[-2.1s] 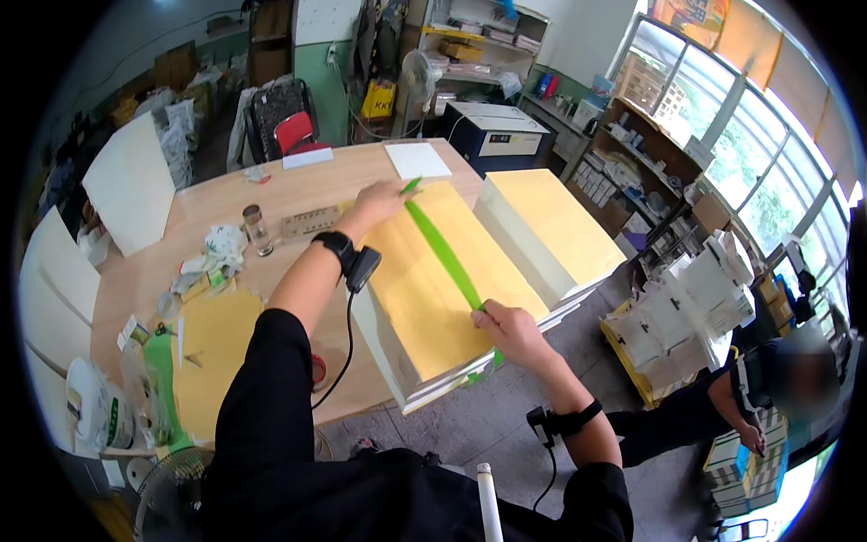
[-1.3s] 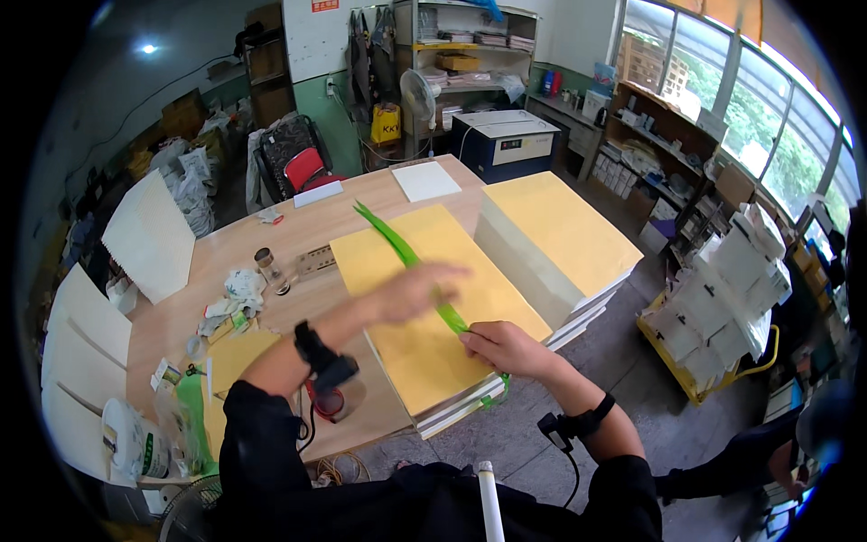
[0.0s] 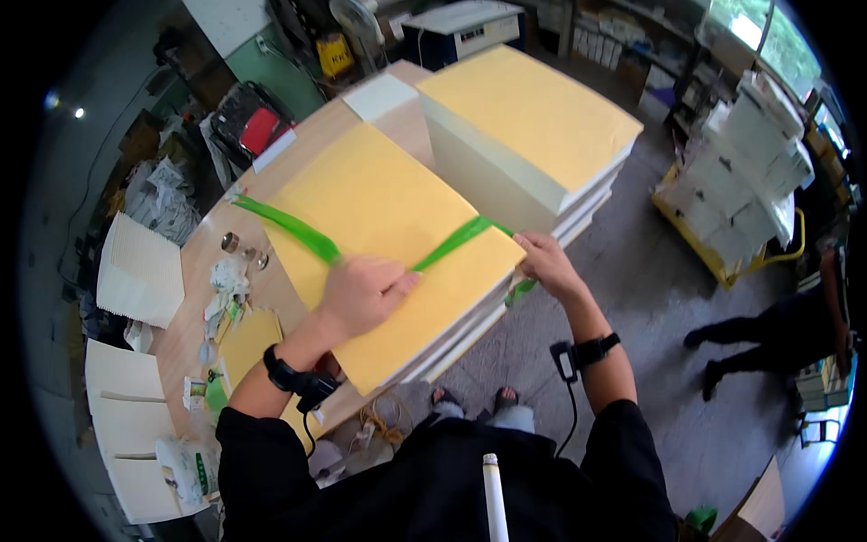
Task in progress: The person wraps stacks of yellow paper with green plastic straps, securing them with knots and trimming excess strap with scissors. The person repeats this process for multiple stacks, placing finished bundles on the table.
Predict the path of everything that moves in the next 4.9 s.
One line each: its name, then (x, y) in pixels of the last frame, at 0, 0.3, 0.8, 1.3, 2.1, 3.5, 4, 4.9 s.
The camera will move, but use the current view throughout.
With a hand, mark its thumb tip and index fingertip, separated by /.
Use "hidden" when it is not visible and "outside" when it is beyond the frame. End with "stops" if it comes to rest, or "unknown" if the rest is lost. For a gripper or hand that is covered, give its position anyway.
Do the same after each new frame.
stack of yellow-covered paper: (386, 257) (386, 257) (386, 257) (386, 257) (427, 285) (414, 266) stops
green plastic strap: (440, 251) (428, 260) (418, 263) (424, 262) (432, 304) (450, 280) (406, 321) (459, 292)
left hand: (412, 276)/(383, 289) (402, 286)/(367, 293) (404, 283)/(367, 291) (406, 287)/(372, 295) (422, 323)/(379, 327) (399, 333)/(403, 301) (397, 334)/(397, 329) (384, 362)/(398, 326)
right hand: (516, 236)/(510, 253) (530, 288)/(528, 301) (505, 295)/(495, 302) (500, 298)/(489, 307) (502, 305)/(489, 313) (382, 381)/(386, 392) (409, 322)/(401, 335) (528, 259)/(535, 258)

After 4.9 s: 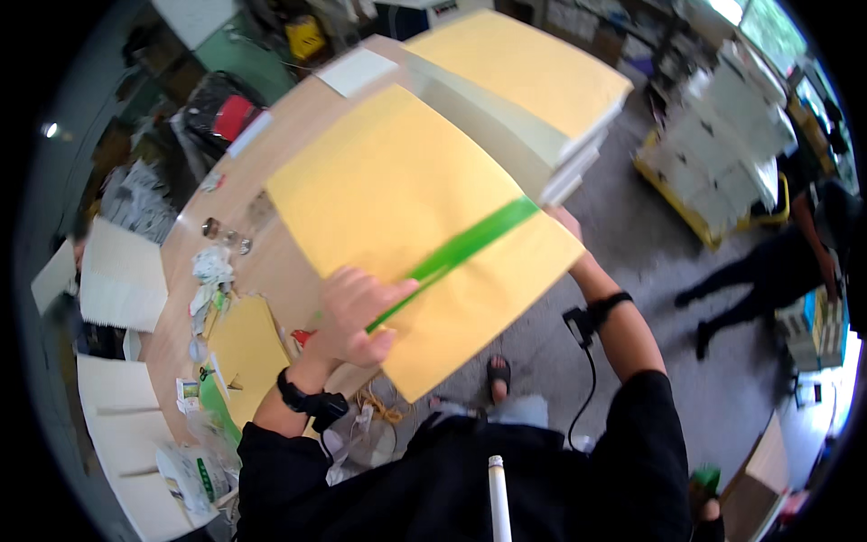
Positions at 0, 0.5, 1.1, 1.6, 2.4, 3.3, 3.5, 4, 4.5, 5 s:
green plastic strap: (461, 248) (423, 269) (495, 228) (437, 260) (457, 236) (416, 265) (430, 274) (430, 290) (417, 268) (410, 268)
left hand: (394, 322)/(405, 282) (362, 332)/(372, 299) (396, 313)/(416, 280) (411, 299)/(419, 281) (397, 278)/(383, 288) (403, 291)/(387, 288) (477, 351)/(461, 349) (428, 274)/(421, 260) (410, 274)/(402, 258) (237, 192)/(226, 146)
right hand: (523, 215)/(530, 214) (502, 268)/(506, 274) (414, 340)/(422, 338) (382, 413)/(389, 417) (642, 206)/(635, 167) (459, 249)/(450, 236) (468, 244)/(464, 242) (461, 250)/(451, 244) (441, 254)/(449, 245) (435, 263)/(446, 252)

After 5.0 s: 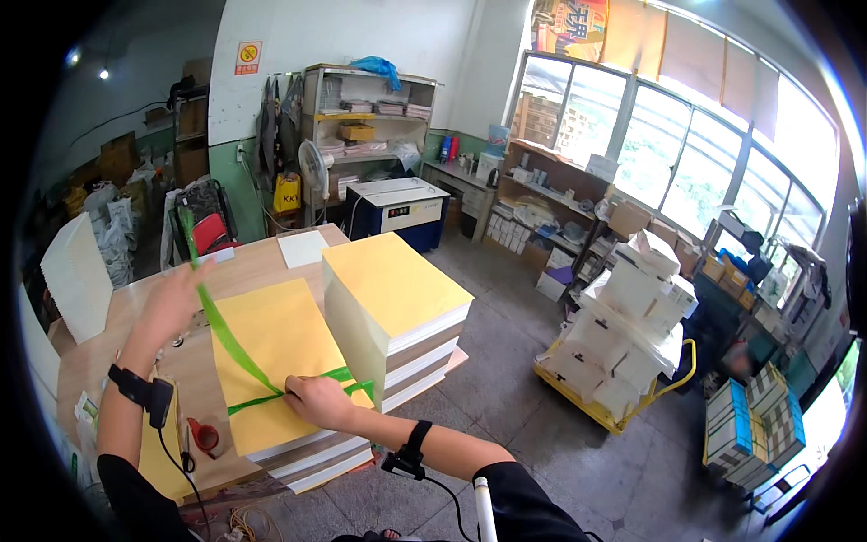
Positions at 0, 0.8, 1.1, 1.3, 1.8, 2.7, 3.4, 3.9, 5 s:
stack of yellow-covered paper: (282, 373) (282, 373) (282, 373) (282, 373) (282, 373) (282, 373) (288, 377) (283, 378) (278, 414)
green plastic strap: (271, 389) (288, 382) (294, 387) (295, 388) (297, 389) (290, 403) (299, 398) (278, 413) (268, 411)
left hand: (197, 295)/(201, 267) (278, 359)/(270, 368) (282, 360)/(276, 371) (281, 349)/(274, 360) (272, 351)/(268, 359) (268, 353)/(265, 364) (271, 352)/(269, 361) (238, 375)/(234, 379) (240, 377)/(241, 373)
right hand: (288, 394)/(298, 392) (297, 390)/(297, 381) (304, 412)/(296, 388) (336, 450)/(327, 428) (385, 508)/(378, 515) (342, 488)/(335, 486) (346, 480)/(341, 482) unknown

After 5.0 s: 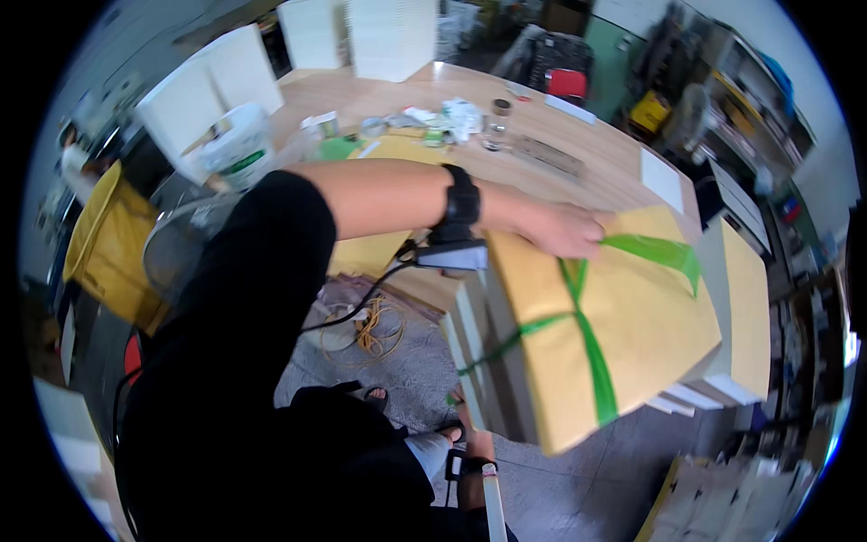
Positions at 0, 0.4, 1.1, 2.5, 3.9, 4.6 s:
stack of yellow-covered paper: (583, 325) (583, 311) (558, 338) (624, 305) (607, 288) (607, 288)
green plastic strap: (577, 313) (484, 268) (547, 251) (620, 230) (613, 278) (615, 289)
left hand: (590, 259)/(585, 251) (542, 220)/(551, 208) (534, 234)/(552, 229) (644, 304)/(644, 290) (586, 395)/(615, 366) (582, 401)/(588, 377)

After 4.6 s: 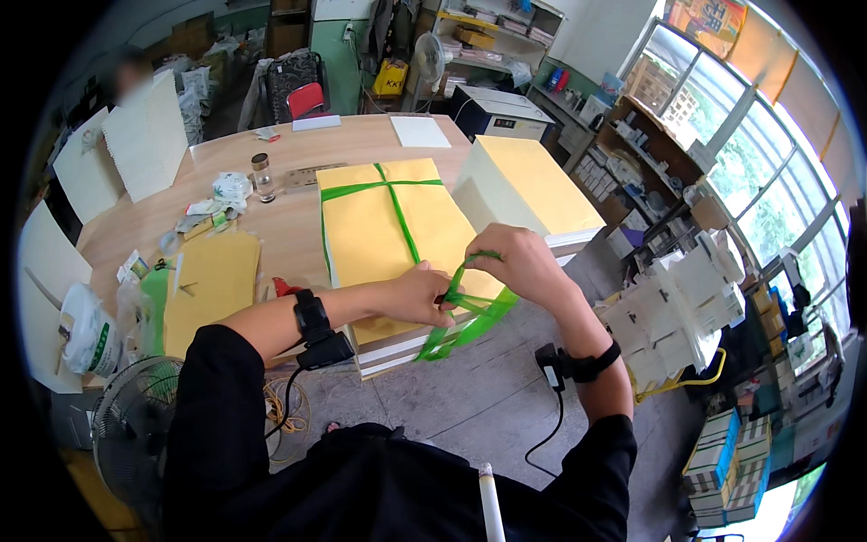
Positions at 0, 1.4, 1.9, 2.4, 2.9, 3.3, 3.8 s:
stack of yellow-covered paper: (404, 251) (401, 260) (406, 266) (409, 256) (387, 246) stops
green plastic strap: (410, 247) (375, 301) (330, 304) (422, 308) (437, 275) (407, 264) (419, 274)
left hand: (451, 328)/(441, 311) (379, 302)/(345, 302) (384, 292)/(346, 297) (397, 279)/(381, 299) (412, 277)/(404, 298) (402, 273)/(410, 296) (400, 272)/(401, 297)
right hand: (473, 261)/(477, 259) (484, 330)/(478, 340) (424, 329)/(408, 330) (352, 368)/(340, 378) (317, 344)/(319, 352) (364, 315)/(351, 318) (443, 333)/(424, 310)

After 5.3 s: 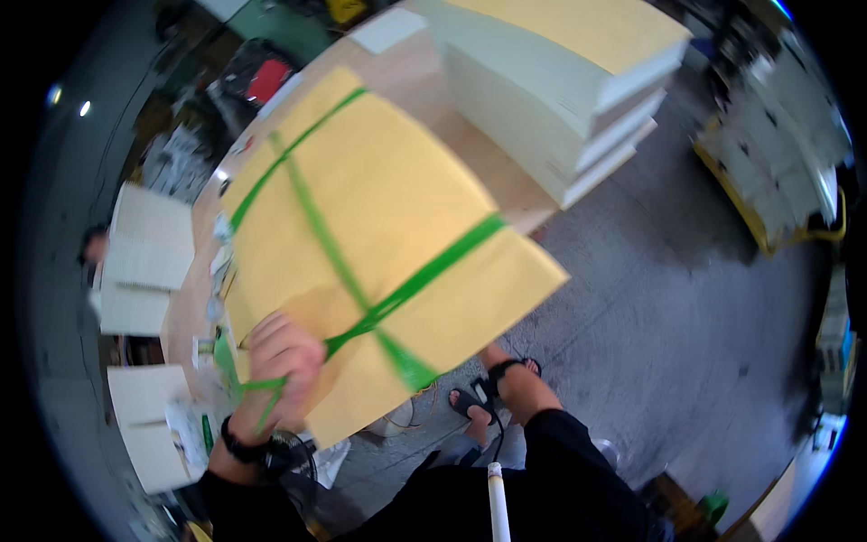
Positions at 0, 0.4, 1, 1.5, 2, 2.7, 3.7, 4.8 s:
stack of yellow-covered paper: (379, 251) (358, 242) stops
green plastic strap: (370, 320) (473, 238) (301, 368) (386, 292) (358, 286) (380, 292) (412, 268) (398, 262)
left hand: (312, 375)/(297, 382) (348, 368)/(334, 353) (311, 338)/(364, 353) (329, 290)/(352, 305) (333, 291)/(346, 300) (278, 259)/(318, 307) (406, 281)/(373, 278) (363, 250)/(364, 272)
right hand: (444, 316)/(449, 308) (395, 349)/(407, 346) (281, 447)/(290, 444) (603, 353)/(588, 311) (373, 317)/(355, 287) (414, 287)/(374, 254) (406, 252)/(378, 249) (448, 235)/(445, 218)

